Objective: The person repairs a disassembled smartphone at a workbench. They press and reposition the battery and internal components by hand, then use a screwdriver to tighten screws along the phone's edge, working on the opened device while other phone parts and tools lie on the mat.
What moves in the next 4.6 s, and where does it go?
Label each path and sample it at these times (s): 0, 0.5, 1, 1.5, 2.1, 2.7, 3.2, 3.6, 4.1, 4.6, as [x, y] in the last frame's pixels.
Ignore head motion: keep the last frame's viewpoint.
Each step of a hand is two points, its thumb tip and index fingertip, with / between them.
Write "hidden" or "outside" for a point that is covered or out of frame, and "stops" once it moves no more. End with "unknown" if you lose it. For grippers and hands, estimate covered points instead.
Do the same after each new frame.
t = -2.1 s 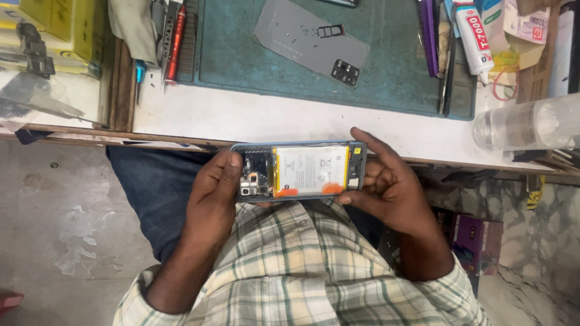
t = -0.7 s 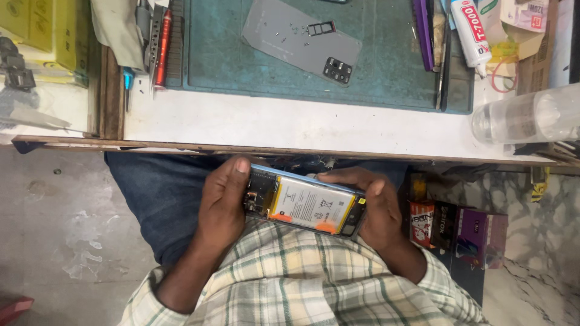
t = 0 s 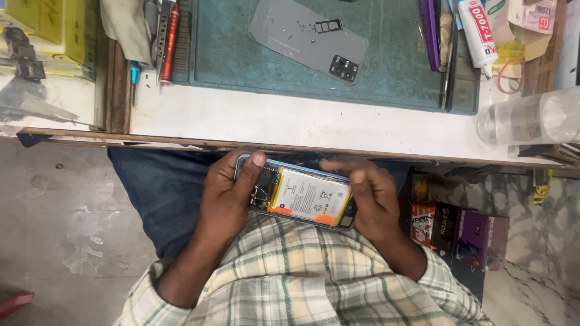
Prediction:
opened blue smartphone with white battery and orange tabs: [297, 192] [299, 195] [297, 211] [294, 217] [297, 220] [301, 223] [299, 229] [303, 234] [293, 234] [304, 232]
left hand: [260, 158]/[272, 168] [263, 161]/[271, 174] [283, 190]/[275, 198] [278, 197]/[267, 205] [296, 209]/[284, 210] [310, 209]/[284, 211] [308, 213]/[289, 223] [309, 219]/[295, 222] [307, 230]/[292, 213] [313, 232]/[291, 221]
right hand: [361, 176]/[330, 170] [324, 184]/[315, 172] [319, 198]/[311, 190] [316, 199]/[305, 195] [333, 191]/[303, 191] [321, 202]/[303, 186] [318, 216]/[315, 204] [318, 223]/[319, 213] [316, 206]/[306, 199] [340, 226]/[326, 206]

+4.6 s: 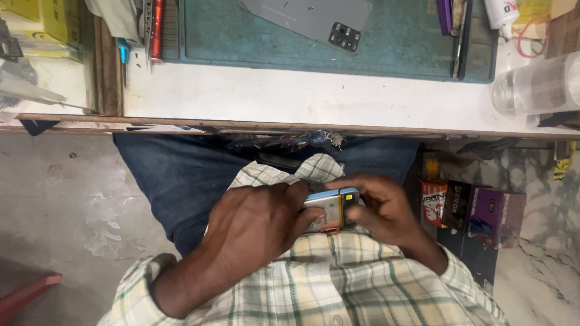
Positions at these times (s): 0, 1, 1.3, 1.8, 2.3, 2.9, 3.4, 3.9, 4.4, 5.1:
opened blue smartphone with white battery and orange tabs: [310, 214] [311, 193] [313, 188] [315, 212] [318, 201] [325, 196] [388, 111] [375, 99] [365, 92] [320, 113]
left hand: [319, 214]/[296, 203] [328, 229]/[301, 166] [326, 224]/[310, 173] [339, 222]/[341, 210] [357, 195]/[352, 191] [366, 188]/[344, 197] [409, 116]/[375, 124] [409, 109]/[385, 131] [387, 116]/[374, 111] [316, 145]/[326, 80]
right hand: [347, 208]/[333, 188] [340, 155]/[324, 155] [383, 137]/[338, 125] [347, 209]/[340, 193] [350, 175]/[344, 168] [339, 194]/[324, 168] [329, 174]/[318, 157] [313, 186]/[300, 176] [314, 175]/[309, 170] [339, 150]/[347, 82]

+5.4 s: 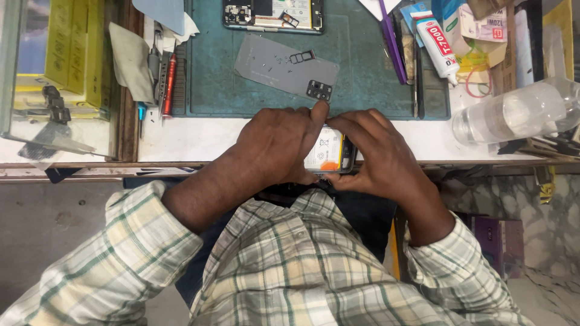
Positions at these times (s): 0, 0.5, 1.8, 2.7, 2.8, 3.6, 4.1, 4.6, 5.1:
opened blue smartphone with white battery and orange tabs: [310, 151] [306, 151] [306, 141] [294, 141] stops
grey precision screwdriver: [153, 64] [153, 64] hidden hidden hidden hidden hidden hidden [286, 113]
left hand: [310, 179]/[313, 117] [312, 184]/[314, 127] [331, 176]/[313, 124] [168, 63]/[159, 63] [159, 58]/[156, 62] [159, 47]/[157, 57] [156, 41]/[153, 50] [147, 6]/[130, 11] [245, 87]/[245, 88]
right hand: [327, 179]/[331, 121] [329, 183]/[329, 124] [375, 132]/[385, 107] [338, 162]/[341, 119] [338, 161]/[341, 117] [332, 156]/[335, 115] [332, 157]/[336, 116] [338, 155]/[343, 115] [299, 139]/[300, 103]

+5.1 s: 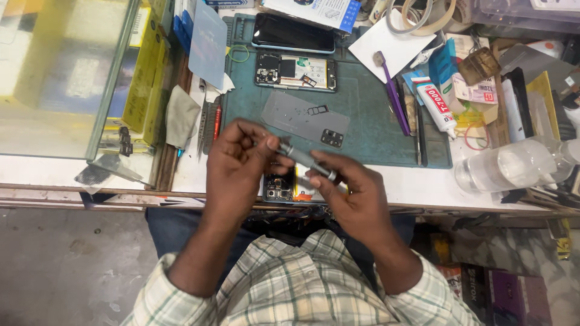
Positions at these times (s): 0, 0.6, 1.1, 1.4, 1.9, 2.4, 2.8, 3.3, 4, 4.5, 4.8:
grey precision screwdriver: [304, 159] [310, 186] [435, 130] [431, 147] [405, 119] [376, 179] [371, 195] [405, 165] [375, 196] [393, 155] [374, 101]
left hand: [271, 137]/[270, 138] [280, 172]/[283, 168] [214, 117]/[212, 115] [233, 130]/[224, 115] [307, 219]/[296, 161] [339, 220]/[338, 177] [339, 218]/[335, 180] [339, 216]/[341, 174] [342, 214]/[349, 173] stops
right hand: [313, 182]/[315, 152] [326, 195]/[324, 181] [457, 140]/[456, 135] [467, 139]/[448, 138] [396, 122]/[430, 91] [375, 185]/[374, 172] [366, 200]/[364, 186] [396, 172]/[387, 167] [365, 199]/[363, 174] [383, 162]/[377, 152] [361, 115]/[364, 93]

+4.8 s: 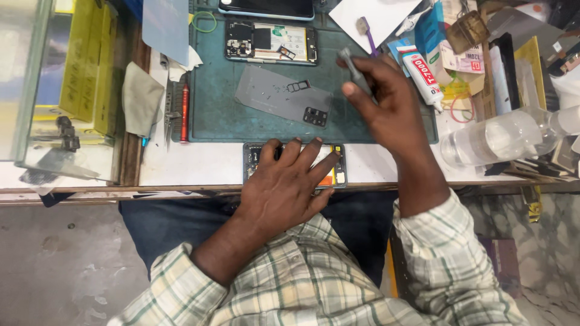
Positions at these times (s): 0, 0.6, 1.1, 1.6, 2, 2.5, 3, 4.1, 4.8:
grey precision screwdriver: [356, 73] [327, 63] [343, 63] [396, 126] [389, 134] [382, 136] [374, 135] [362, 136] [357, 136]
right hand: [343, 89]/[345, 65] [309, 76]/[326, 54] [326, 73]/[347, 47] [378, 133]/[431, 102] [372, 141]/[420, 111] [363, 144]/[407, 110] [356, 144]/[395, 107] [356, 142]/[369, 111] [354, 140]/[362, 111]

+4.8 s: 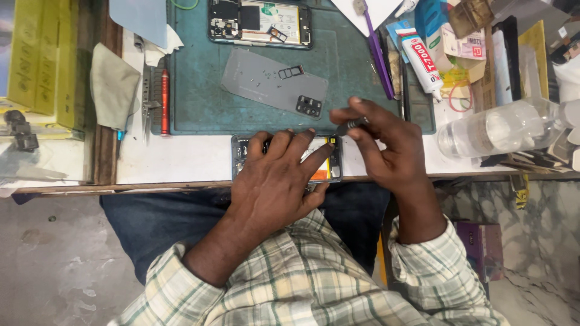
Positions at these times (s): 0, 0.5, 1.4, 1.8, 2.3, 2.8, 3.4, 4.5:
grey precision screwdriver: [352, 125] [351, 118] [351, 122] [351, 115] [353, 117] [330, 46] [312, 46] [376, 118]
right hand: [348, 129]/[356, 98] [343, 128]/[357, 88] [342, 126]/[355, 88] [341, 129]/[353, 90] [346, 127]/[355, 85] [320, 56]/[341, 20] [302, 52]/[317, 21] [369, 116]/[395, 79]

